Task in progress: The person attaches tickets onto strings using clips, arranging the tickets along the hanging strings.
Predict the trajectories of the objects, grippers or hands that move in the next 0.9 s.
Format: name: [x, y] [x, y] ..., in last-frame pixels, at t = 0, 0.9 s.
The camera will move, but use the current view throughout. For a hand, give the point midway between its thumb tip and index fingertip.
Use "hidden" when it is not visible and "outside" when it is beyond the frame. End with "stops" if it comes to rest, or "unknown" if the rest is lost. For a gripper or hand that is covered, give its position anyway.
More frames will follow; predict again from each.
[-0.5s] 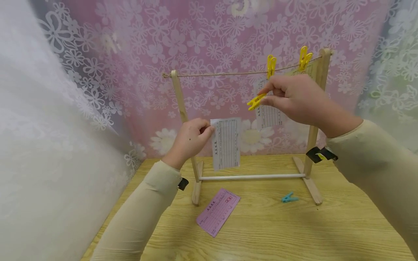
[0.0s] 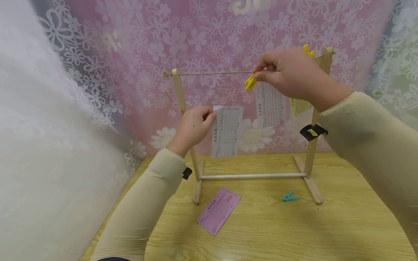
white ticket: [227, 131] [233, 110]
yellow clip: [251, 82] [241, 70]
left hand: [217, 119] [224, 97]
right hand: [259, 78] [247, 63]

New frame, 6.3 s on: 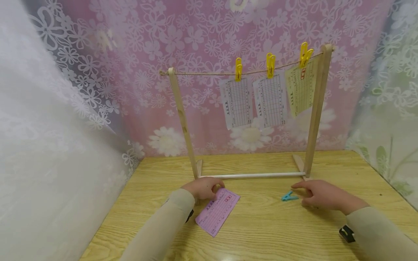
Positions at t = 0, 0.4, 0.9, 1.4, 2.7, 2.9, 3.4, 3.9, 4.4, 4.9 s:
pink ticket: [217, 212] [217, 212] [218, 211] [218, 210] [210, 186] [208, 182] [207, 174] [203, 167] [200, 157] [198, 140]
blue clip: [289, 196] [289, 196] [289, 196] [288, 197] [278, 178] [275, 174] [266, 161] [257, 148] [248, 130] [234, 107]
left hand: [226, 192] [224, 195] [221, 197] [219, 193] [205, 176] [204, 173] [204, 164] [200, 156] [197, 145] [194, 128]
right hand: [298, 194] [296, 195] [295, 195] [294, 196] [285, 176] [283, 172] [275, 160] [268, 144] [258, 125] [245, 103]

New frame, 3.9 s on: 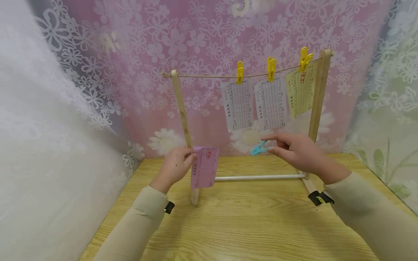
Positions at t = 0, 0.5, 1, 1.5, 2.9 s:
pink ticket: [204, 167] [202, 157] [200, 141] [200, 121] [200, 109]
blue clip: [259, 149] [250, 130] [237, 108] [221, 78] [206, 79]
left hand: [201, 157] [198, 146] [196, 129] [195, 111] [195, 99]
right hand: [268, 145] [259, 127] [246, 105] [230, 75] [210, 75]

